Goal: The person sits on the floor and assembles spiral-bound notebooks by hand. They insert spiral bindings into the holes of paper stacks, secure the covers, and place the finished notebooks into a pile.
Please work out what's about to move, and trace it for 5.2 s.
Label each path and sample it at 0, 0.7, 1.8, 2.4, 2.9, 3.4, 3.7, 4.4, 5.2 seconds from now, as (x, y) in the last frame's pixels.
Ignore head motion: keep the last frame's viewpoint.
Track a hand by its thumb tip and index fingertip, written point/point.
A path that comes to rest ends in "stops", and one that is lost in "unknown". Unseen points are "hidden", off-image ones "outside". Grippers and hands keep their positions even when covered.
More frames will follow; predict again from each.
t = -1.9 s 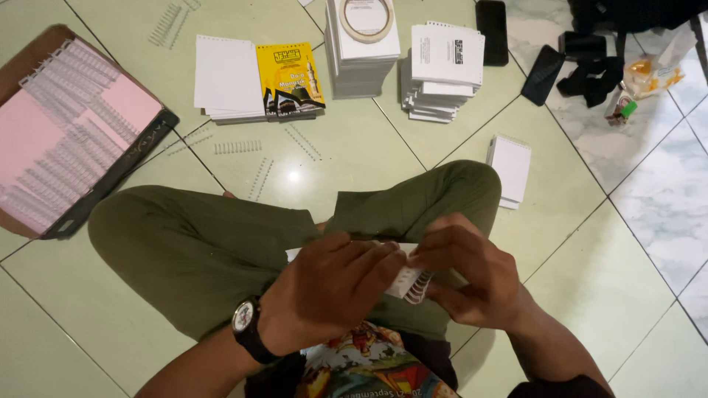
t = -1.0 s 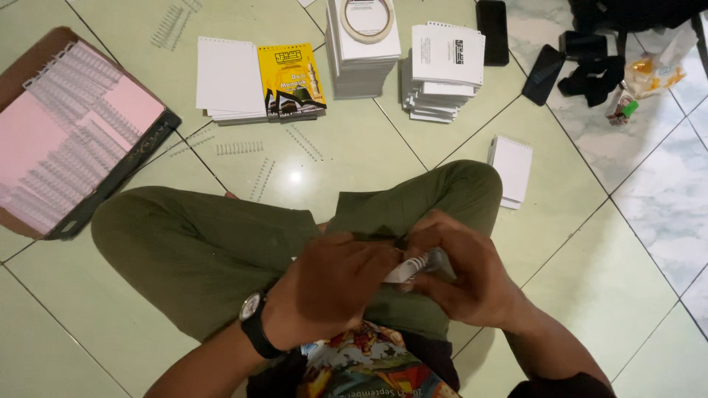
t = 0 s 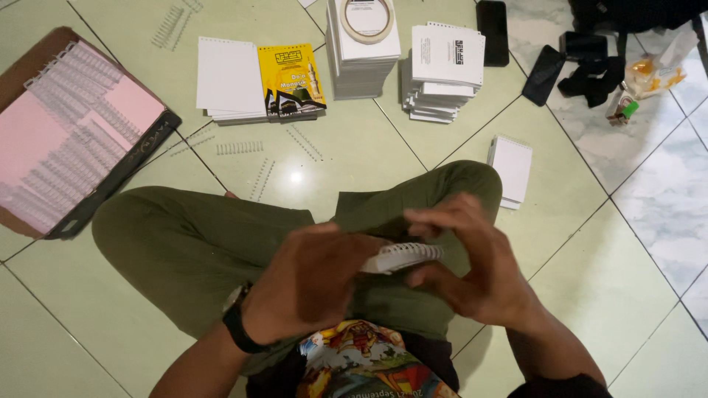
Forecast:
white spiral-bound notebook: (382, 261) (370, 223) (368, 229) (418, 241) (435, 242) (435, 226) (444, 196) (518, 165) (515, 162)
left hand: (345, 270)/(389, 247) (390, 270)/(405, 239) (395, 295)/(396, 264) (398, 252)/(407, 232) (415, 214)/(414, 193) (407, 189)/(409, 176) (422, 150)/(422, 144) (413, 165)/(408, 154) (453, 85)/(455, 66)
right hand: (407, 281)/(415, 215) (434, 270)/(428, 280) (452, 230)/(547, 270) (449, 248)/(456, 183) (467, 225)/(469, 206) (480, 192)/(468, 188) (460, 207)/(461, 192) (525, 169)/(547, 171) (483, 63)/(501, 72)

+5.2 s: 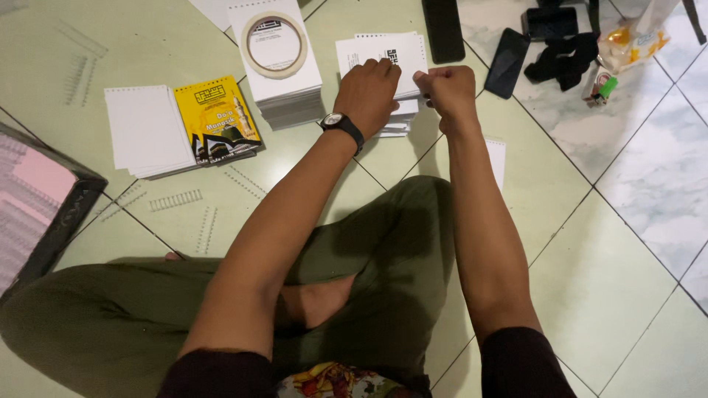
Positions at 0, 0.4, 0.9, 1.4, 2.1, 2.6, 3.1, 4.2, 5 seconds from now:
bundle of white punched pages with black logo: (383, 64) (384, 70) (318, 163) (310, 156) (309, 159) (311, 158) (315, 160) (311, 157) (171, 174)
left hand: (392, 102)/(390, 81) (381, 87)/(370, 41) (289, 174)/(289, 165) (288, 169)/(276, 148) (289, 168)/(271, 148) (280, 167)/(284, 157) (287, 167)/(286, 158) (283, 168)/(282, 160) (137, 192)/(104, 173)
right hand: (417, 77)/(436, 89) (415, 82)/(419, 70) (320, 186)/(328, 165) (318, 173)/(321, 158) (321, 168)/(322, 161) (320, 169)/(321, 168) (321, 169)/(324, 162) (321, 167)/(324, 165) (223, 170)/(222, 158)

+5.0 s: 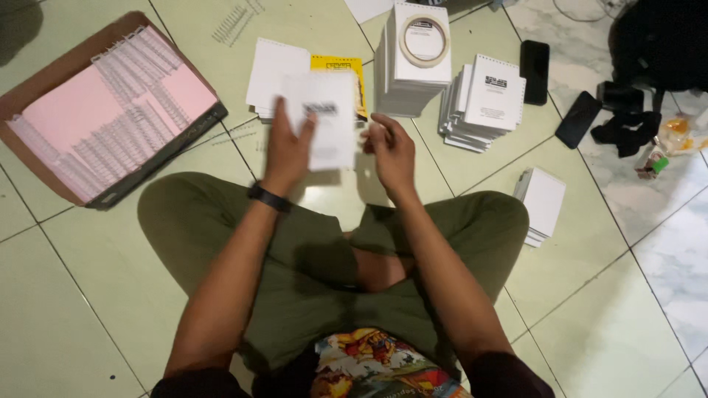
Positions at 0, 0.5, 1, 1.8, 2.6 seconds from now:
bundle of white punched pages with black logo: (320, 119) (250, 76) (267, 90) (271, 93) (212, 69)
yellow printed cover: (341, 87) (335, 88) (341, 78) (355, 71) (219, 69)
left hand: (313, 119)/(282, 99) (251, 71)/(229, 62) (259, 86)/(249, 79) (265, 89)/(256, 85) (213, 63)/(183, 56)
right hand: (375, 125)/(373, 117) (336, 110)/(365, 103) (350, 103)/(361, 105) (368, 90)/(367, 100) (306, 63)/(314, 62)

